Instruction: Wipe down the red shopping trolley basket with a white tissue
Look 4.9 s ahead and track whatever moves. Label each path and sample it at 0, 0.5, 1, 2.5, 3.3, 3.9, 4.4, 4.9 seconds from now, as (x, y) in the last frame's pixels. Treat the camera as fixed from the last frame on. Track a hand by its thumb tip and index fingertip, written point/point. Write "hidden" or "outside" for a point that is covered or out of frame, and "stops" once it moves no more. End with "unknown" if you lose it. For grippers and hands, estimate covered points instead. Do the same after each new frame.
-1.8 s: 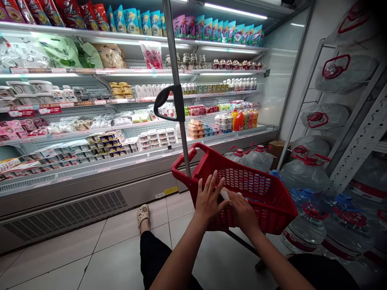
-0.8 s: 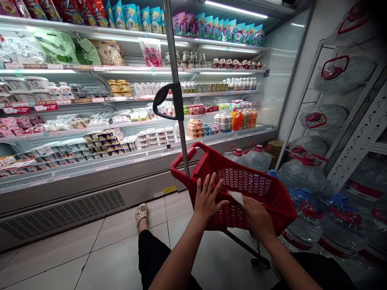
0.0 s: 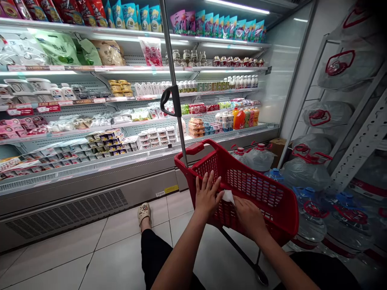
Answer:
red shopping trolley: (237, 192) (239, 193) (237, 190) (227, 188) (231, 188) (231, 188) (234, 190) (236, 189)
white tissue: (229, 197) (271, 230) hidden (243, 223) (239, 209) (236, 200) (255, 203) (252, 202)
left hand: (223, 193)/(222, 177) (225, 193)/(221, 178) (224, 190)/(223, 178) (222, 190)/(218, 177) (222, 198)/(224, 182) (230, 206)/(230, 188) (225, 200)/(224, 181) (231, 203)/(228, 180)
right hand: (239, 205)/(230, 197) (288, 249)/(273, 231) unknown

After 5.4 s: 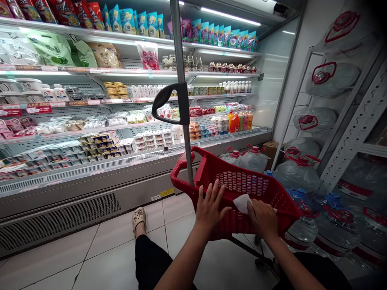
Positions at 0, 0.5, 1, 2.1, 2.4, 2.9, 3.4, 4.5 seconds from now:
red shopping trolley: (235, 193) (235, 193) (232, 192) (230, 192) (232, 192) (229, 192) (228, 190) (224, 185)
white tissue: (243, 203) (224, 199) (249, 178) (263, 210) (229, 204) (243, 208) (246, 210) (237, 215)
left hand: (230, 208)/(226, 186) (227, 205)/(224, 184) (225, 203)/(221, 182) (216, 198)/(218, 182) (219, 199)/(220, 181) (215, 197)/(216, 180) (217, 196)/(218, 181) (223, 197)/(221, 184)
right hand: (246, 203)/(247, 206) (228, 200)/(228, 202) (248, 188)/(248, 181) (267, 214)/(257, 201) (236, 204)/(228, 194) (250, 209)/(241, 201) (251, 212)/(242, 198) (247, 220)/(234, 205)

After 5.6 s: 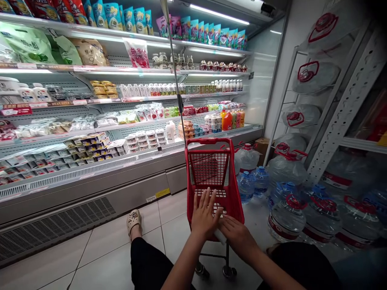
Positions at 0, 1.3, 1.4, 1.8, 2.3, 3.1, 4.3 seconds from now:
red shopping trolley: (213, 185) (215, 191) (217, 191) (223, 190) (223, 188) (220, 189) (221, 184)
white tissue: (220, 234) (236, 188) (241, 186) (222, 207) (259, 176) (251, 176) (225, 200)
left hand: (222, 210)/(218, 192) (190, 205)/(187, 190) (192, 206)/(189, 190) (221, 215)/(219, 196) (210, 206)/(209, 190) (215, 210)/(210, 190) (220, 217)/(210, 195)
right hand: (227, 229)/(212, 221) (239, 192)/(228, 184) (245, 190)/(234, 180) (227, 206)/(216, 196) (262, 186)/(257, 170) (255, 184)/(247, 171) (226, 203)/(220, 194)

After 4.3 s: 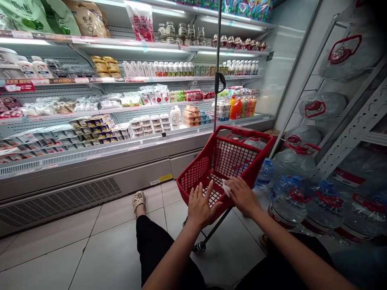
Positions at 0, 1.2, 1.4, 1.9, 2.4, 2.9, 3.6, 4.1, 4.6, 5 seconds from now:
red shopping trolley: (224, 172) (230, 174) (234, 173) (229, 173) (224, 171) (223, 171) (221, 167) (221, 167) (223, 166) (227, 166)
white tissue: (227, 188) (229, 220) (246, 209) (245, 215) (260, 201) (223, 183) (239, 181) (257, 181) (218, 177) (224, 177)
left hand: (221, 204)/(212, 182) (233, 205)/(232, 188) (228, 198)/(227, 184) (244, 205)/(241, 186) (217, 181)/(217, 170) (217, 185)/(221, 170) (218, 182)/(221, 167) (209, 175)/(212, 166) (203, 175)/(209, 163) (212, 175)/(212, 163)
right hand: (228, 191)/(222, 182) (230, 217)/(224, 210) (249, 213)/(245, 200) (247, 215)/(244, 205) (259, 198)/(258, 201) (225, 184)/(224, 177) (222, 180)/(221, 169) (256, 187)/(257, 176) (220, 183)/(219, 169) (226, 183)/(224, 167)

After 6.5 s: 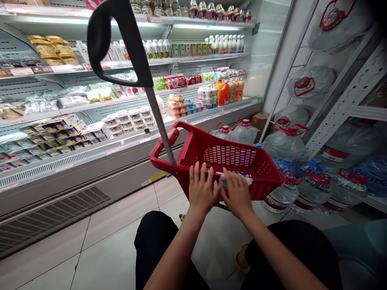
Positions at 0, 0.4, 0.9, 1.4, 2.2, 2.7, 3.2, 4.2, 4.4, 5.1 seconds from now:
red shopping trolley: (218, 164) (211, 163) (205, 163) (202, 163) (209, 165) (215, 163) (213, 165) (208, 166) (210, 169) (215, 171)
white tissue: (224, 181) (240, 182) (216, 180) (238, 185) (224, 208) (233, 205) (240, 198) (211, 205) (213, 205) (208, 196)
left hand: (214, 182)/(212, 168) (203, 179)/(205, 163) (213, 183)/(215, 168) (204, 176)/(206, 165) (207, 190)/(204, 174) (223, 191)/(219, 173) (215, 192)/(210, 173) (211, 202)/(203, 178) (213, 204)/(203, 180) (198, 199)/(187, 180)
right hand: (225, 186)/(227, 169) (241, 187)/(242, 170) (215, 183)/(213, 168) (244, 189)/(236, 177) (235, 212)/(221, 204) (242, 208)/(231, 197) (253, 205)/(241, 195) (213, 220)/(202, 218) (220, 203)/(210, 201) (219, 196)/(206, 191)

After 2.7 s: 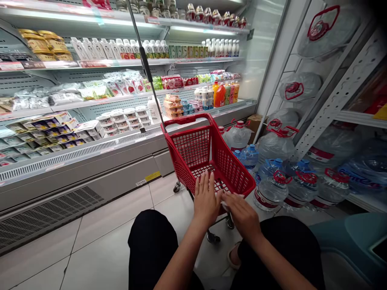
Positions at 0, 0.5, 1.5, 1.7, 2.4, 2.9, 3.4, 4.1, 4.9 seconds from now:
red shopping trolley: (208, 162) (206, 164) (201, 165) (203, 167) (208, 169) (215, 171) (214, 170) (214, 168) (208, 168)
white tissue: (224, 202) (231, 196) (203, 202) (206, 202) (201, 193) (225, 177) (244, 160) (227, 169) (223, 166)
left hand: (216, 189)/(211, 172) (207, 189)/(203, 172) (204, 199)/(196, 176) (205, 201)/(196, 178) (191, 197)/(181, 178) (193, 196)/(187, 178) (193, 192)/(189, 178) (199, 194)/(195, 178) (192, 194)/(188, 176)
right hand: (233, 205)/(223, 194) (244, 201)/(232, 192) (205, 216)/(194, 215) (212, 200)/(203, 199) (212, 193)/(199, 188) (237, 184)/(224, 174) (258, 170)/(245, 159) (241, 176)/(228, 166) (238, 174)/(225, 164)

